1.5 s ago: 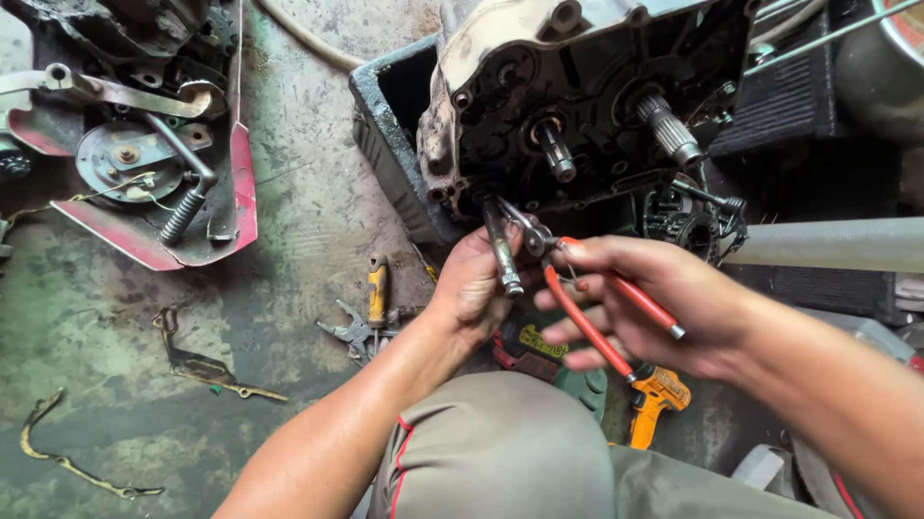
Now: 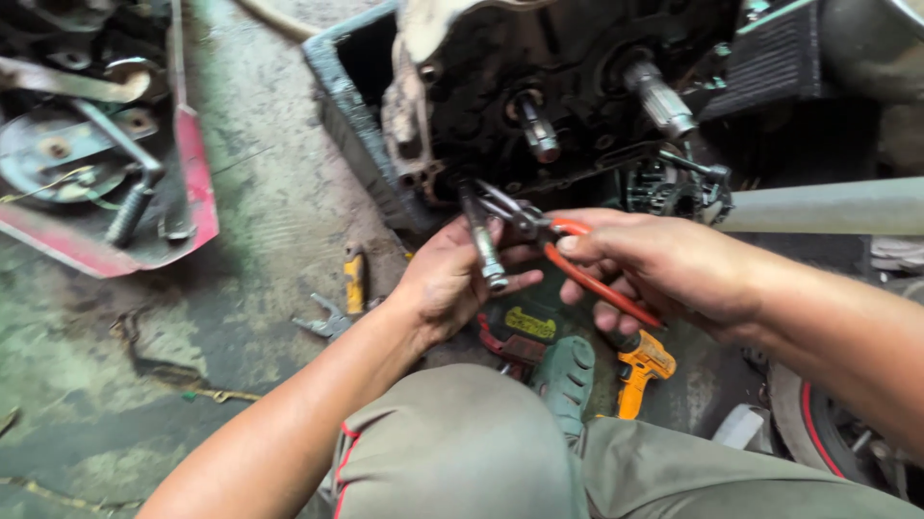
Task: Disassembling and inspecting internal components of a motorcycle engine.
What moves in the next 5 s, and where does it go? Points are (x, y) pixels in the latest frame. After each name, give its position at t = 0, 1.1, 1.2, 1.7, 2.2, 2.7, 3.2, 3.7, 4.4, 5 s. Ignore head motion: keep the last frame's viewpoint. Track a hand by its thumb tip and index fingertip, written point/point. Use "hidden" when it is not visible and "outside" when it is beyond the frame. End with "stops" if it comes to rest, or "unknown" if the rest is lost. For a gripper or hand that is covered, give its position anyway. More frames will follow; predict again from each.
red-handled circlip pliers: (563, 248) (545, 251) (537, 256) (519, 263) (529, 246) (543, 249) (538, 252) (537, 253) (548, 252) (548, 251)
yellow-handled screwdriver: (355, 293) (355, 293) (355, 293) (355, 293) (355, 293) (355, 293) (355, 293) (355, 293) (355, 293) (311, 296)
left hand: (498, 226)/(516, 218) (483, 205)/(505, 204) (480, 206)/(503, 206) (476, 208)/(499, 196) (476, 208)/(495, 189) (478, 194)/(498, 183) (483, 198)/(500, 185) (484, 202)/(505, 180) (382, 315)/(340, 287) (326, 309)/(304, 287)
right hand: (567, 243)/(538, 232) (538, 285)/(501, 241) (526, 301)/(499, 252) (519, 341)/(524, 217) (533, 310)/(522, 216) (543, 264)/(521, 232) (543, 247)/(522, 219) (545, 249)/(520, 220) (555, 253)/(538, 218) (558, 255)/(540, 219)

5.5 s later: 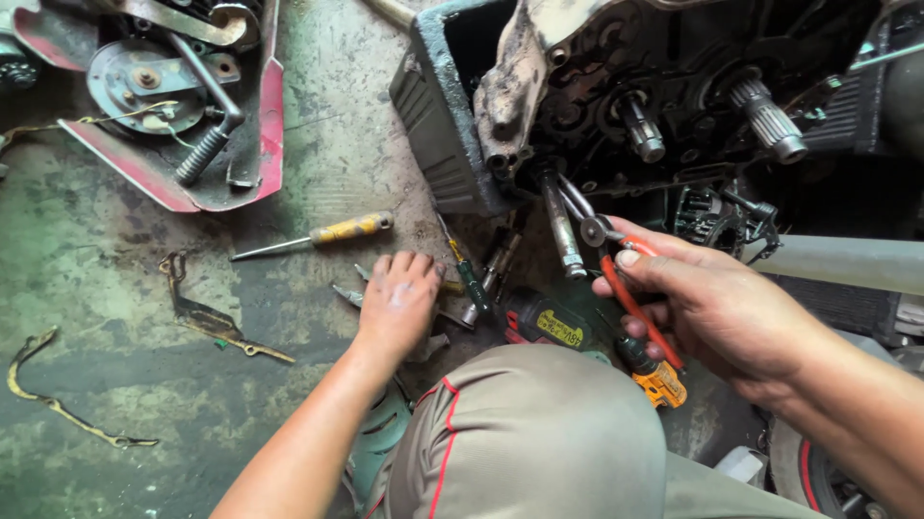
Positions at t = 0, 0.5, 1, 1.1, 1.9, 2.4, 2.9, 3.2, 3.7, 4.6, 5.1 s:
green-handled screwdriver: (462, 265) (487, 280) (472, 171) (483, 172) (727, 63) (821, 117) (830, 75) (873, 43) (870, 51) (862, 56) (871, 58)
left hand: (427, 283)/(432, 269) (453, 284)/(464, 271) (408, 214)/(381, 163) (416, 222)/(389, 170) (609, 127)/(622, 71) (657, 150)/(727, 105) (617, 141)/(684, 54) (635, 119)/(701, 30) (629, 123)/(671, 36) (631, 121)/(674, 66) (636, 121)/(695, 65)
right hand: (627, 259)/(603, 226) (628, 259)/(604, 225) (617, 254)/(597, 218) (617, 250)/(593, 216) (621, 238)/(588, 229) (620, 241)/(585, 230) (640, 294)/(592, 236) (638, 300)/(608, 231) (620, 296)/(603, 220) (615, 301)/(600, 224) (595, 313)/(595, 225)

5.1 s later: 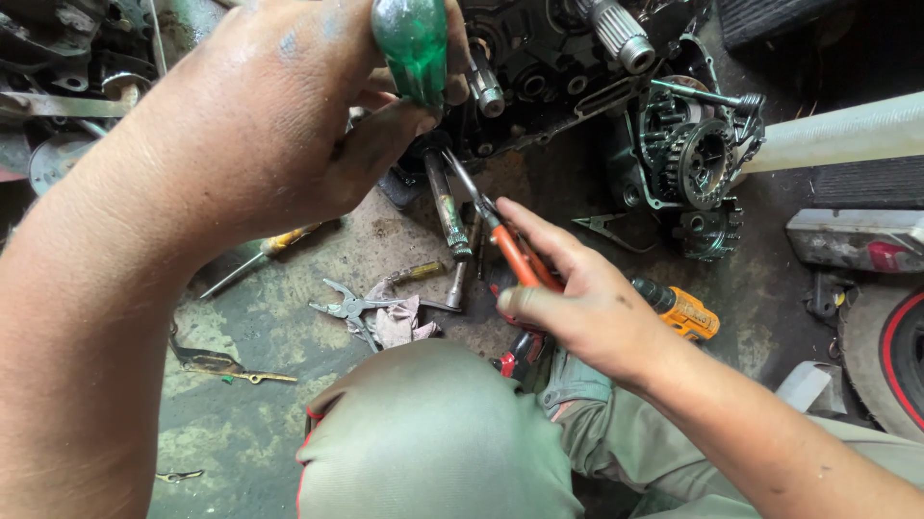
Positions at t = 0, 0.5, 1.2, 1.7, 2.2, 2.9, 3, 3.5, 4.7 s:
red-handled circlip pliers: (508, 244) (498, 247) (502, 215) (489, 243) (425, 205) (619, 278) (620, 273) (505, 244) (495, 237)
green-handled screwdriver: (419, 65) (422, 78) (416, 75) (406, 77) (397, 58) (397, 78) (402, 72) stops
left hand: (414, 124)/(430, 56) (418, 133)/(412, 58) (417, 137)/(412, 52) (402, 138)/(383, 47) (402, 122)/(389, 50) (394, 136)/(406, 54) (398, 132)/(393, 58) (402, 136)/(408, 50) (406, 134)/(411, 52)
right hand: (507, 301)/(500, 206) (514, 297)/(504, 195) (510, 249)/(493, 198) (527, 211)/(499, 192) (524, 245)/(487, 230) (698, 363)/(607, 245) (702, 351)/(597, 245) (515, 311)/(502, 210) (500, 303)/(491, 207)

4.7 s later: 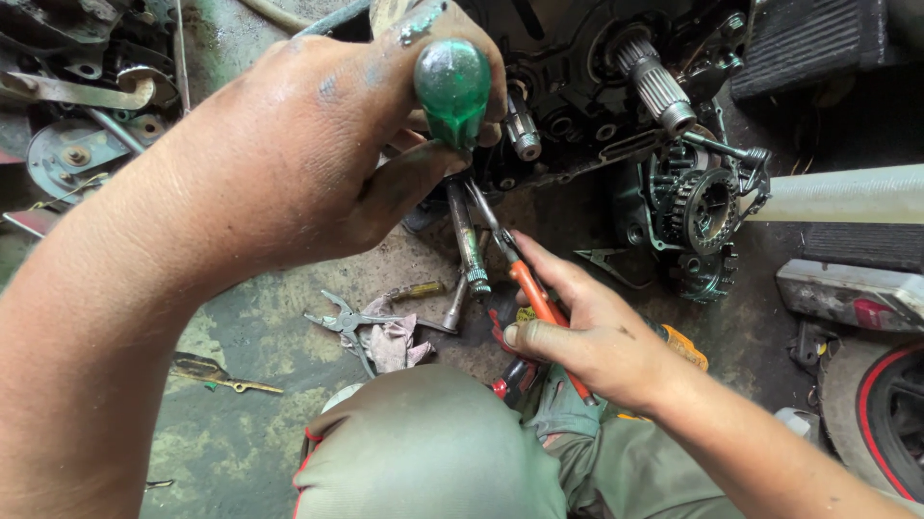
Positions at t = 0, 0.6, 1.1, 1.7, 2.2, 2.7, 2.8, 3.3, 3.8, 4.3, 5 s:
red-handled circlip pliers: (524, 278) (518, 275) (529, 258) (544, 254) (488, 386) stops
green-handled screwdriver: (455, 108) (441, 116) (467, 123) (469, 109) (430, 120) (436, 124) (431, 123) (445, 120) (447, 105) (438, 95) (434, 95)
bare steel snap-ring pliers: (612, 265) (612, 265) (612, 265) (612, 265) (612, 265) (612, 265) (617, 264) (605, 272) (530, 246) stops
left hand: (448, 170)/(469, 94) (433, 178)/(429, 98) (445, 176)/(446, 66) (447, 169)/(454, 49) (444, 165)/(473, 119) (457, 161)/(471, 88) (452, 161)/(468, 90) (458, 179)/(481, 129) (466, 165)/(473, 103) (456, 157)/(462, 87) (454, 161)/(456, 92)
right hand: (512, 337)/(507, 237) (511, 340)/(531, 221) (496, 284)/(512, 288) (527, 289)/(519, 277) (485, 412)/(496, 357) (627, 296)/(643, 274) (627, 291)/(648, 263) (603, 301)/(624, 267) (556, 270)/(518, 261) (549, 279)/(514, 248) (546, 279)/(513, 247)

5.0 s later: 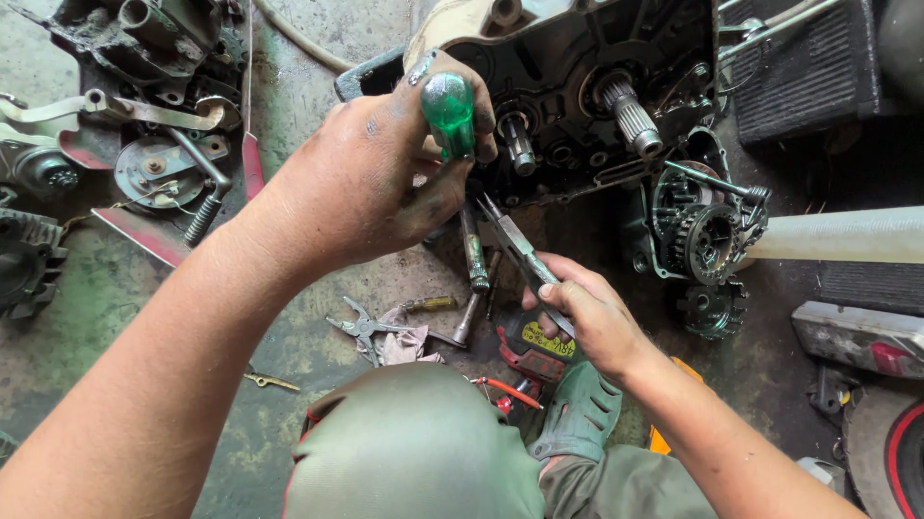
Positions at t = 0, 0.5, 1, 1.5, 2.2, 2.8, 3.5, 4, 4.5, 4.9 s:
green-handled screwdriver: (452, 124) (451, 120) (453, 122) (456, 131) (452, 137) (442, 128) (231, 197) (340, 414) (329, 411) (337, 404)
bare steel snap-ring pliers: (528, 264) (526, 263) (523, 260) (526, 243) (533, 264) (544, 267) (457, 360) (490, 393) stops
left hand: (466, 177)/(469, 122) (468, 173)/(473, 111) (465, 176)/(460, 122) (463, 185)/(457, 128) (452, 178)/(453, 104) (448, 179)/(445, 103) (313, 250)/(279, 190) (323, 436)/(328, 417) (315, 423)/(322, 400) (327, 415)/(336, 393)
right hand: (548, 294)/(521, 265) (543, 292)/(519, 262) (525, 290)/(539, 234) (520, 262)/(506, 263) (510, 294)/(494, 264) (529, 293)/(511, 256) (479, 384)/(463, 347) (509, 440)/(483, 403) (436, 325)/(425, 296) (433, 320)/(417, 292)

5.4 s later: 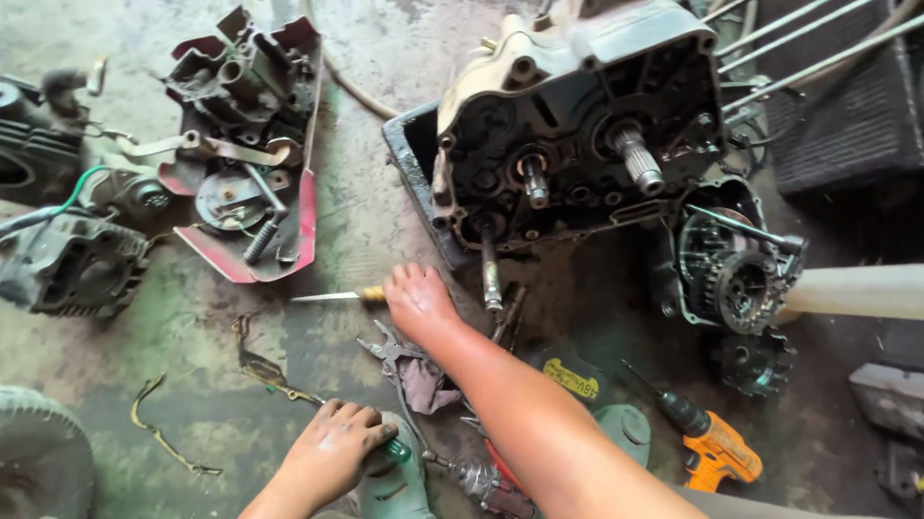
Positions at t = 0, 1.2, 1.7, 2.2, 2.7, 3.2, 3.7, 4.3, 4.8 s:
yellow-handled screwdriver: (364, 294) (446, 312) stops
green-handled screwdriver: (384, 444) (620, 288) (584, 264) (575, 267) (574, 261) (565, 261) (558, 265) stops
left hand: (371, 445)/(392, 432) (445, 276)/(409, 189) (463, 237)/(429, 174) (462, 236)/(429, 181) (465, 236)/(432, 181) stops
right hand: (399, 298)/(395, 290) (646, 318)/(639, 276) (615, 303)/(595, 270) (602, 297)/(586, 280) (595, 288)/(589, 265) (588, 286)/(579, 264) (581, 290)/(573, 267) (569, 291)/(563, 265) (571, 287)/(564, 260)

